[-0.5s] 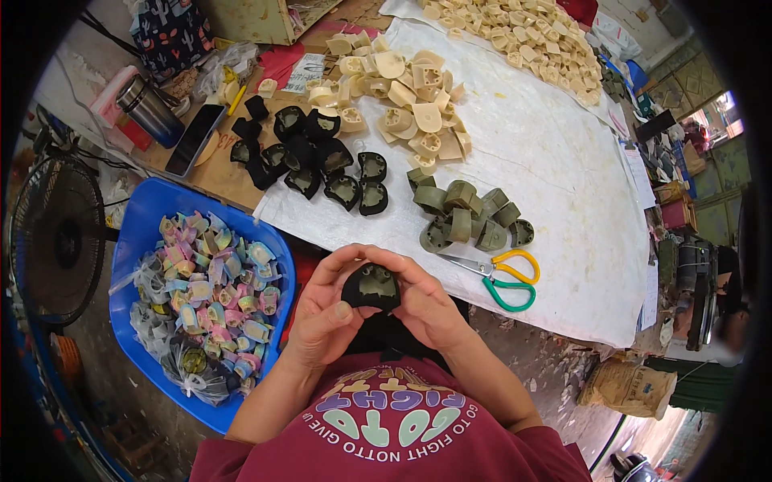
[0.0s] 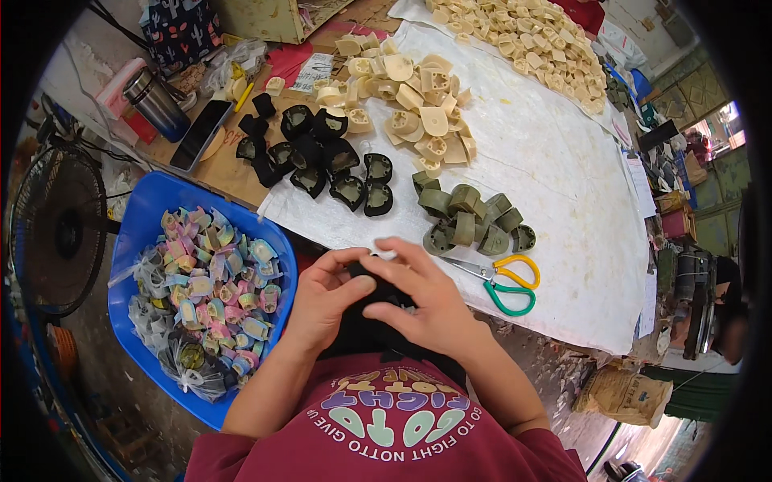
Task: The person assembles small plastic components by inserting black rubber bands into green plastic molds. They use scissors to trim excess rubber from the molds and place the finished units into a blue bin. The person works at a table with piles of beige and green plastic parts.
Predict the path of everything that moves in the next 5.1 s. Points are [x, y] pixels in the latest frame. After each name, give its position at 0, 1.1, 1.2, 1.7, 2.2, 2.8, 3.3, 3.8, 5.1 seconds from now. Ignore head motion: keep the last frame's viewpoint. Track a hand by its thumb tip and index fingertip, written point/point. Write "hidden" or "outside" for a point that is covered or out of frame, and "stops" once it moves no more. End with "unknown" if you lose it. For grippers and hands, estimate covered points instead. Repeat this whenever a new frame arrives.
black-wrapped green plastic mold: [376, 284] [390, 291] [385, 293] [369, 277] [367, 277] [305, 189] [267, 131] stops
black rubber strip: hidden hidden hidden hidden hidden hidden [389, 305] [393, 306] [403, 297]
left hand: [371, 285]/[369, 252] [371, 288]/[366, 232] [369, 287]/[360, 230] [360, 268]/[358, 225] [355, 252]/[373, 248] [278, 127]/[264, 93] [244, 228]/[230, 194] [325, 303]/[326, 279] [389, 318]/[397, 305]
right hand: [381, 294]/[376, 256] [368, 309]/[357, 263] [366, 304]/[355, 264] [385, 273]/[367, 246] [372, 264]/[357, 251] [377, 288]/[371, 274] [384, 327]/[387, 317] [407, 328]/[410, 318] [405, 312]/[401, 314]

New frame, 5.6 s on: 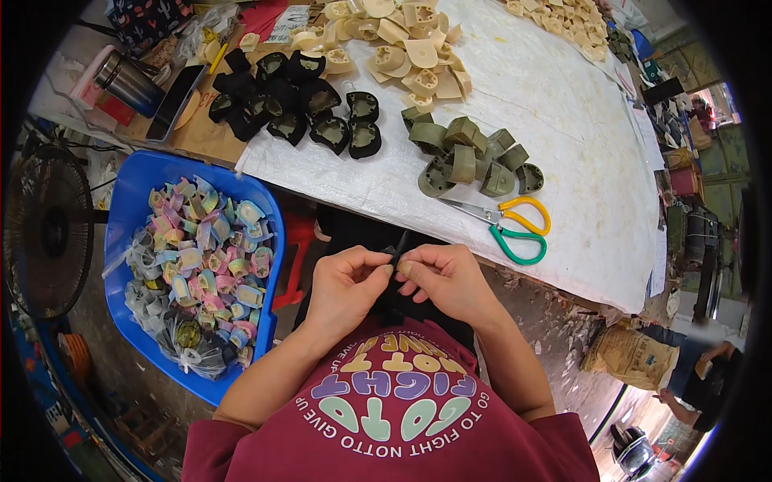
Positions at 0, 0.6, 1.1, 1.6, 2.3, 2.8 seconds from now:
black rubber strip: [399, 251] [397, 256] [401, 263] [574, 284] [497, 220] [466, 224]
green plastic mold: [416, 118] [416, 118] [416, 118] [416, 118] [416, 118] [395, 82]
left hand: [387, 269]/[392, 263] [387, 273]/[390, 268] [376, 259]/[378, 259] [367, 281]/[354, 263] [409, 175]/[419, 159] [397, 98]/[405, 68]
right hand: [404, 267]/[398, 272] [400, 272]/[401, 277] [429, 276]/[428, 276] [564, 299]/[561, 294] [487, 222]/[480, 208] [459, 223]/[451, 215]

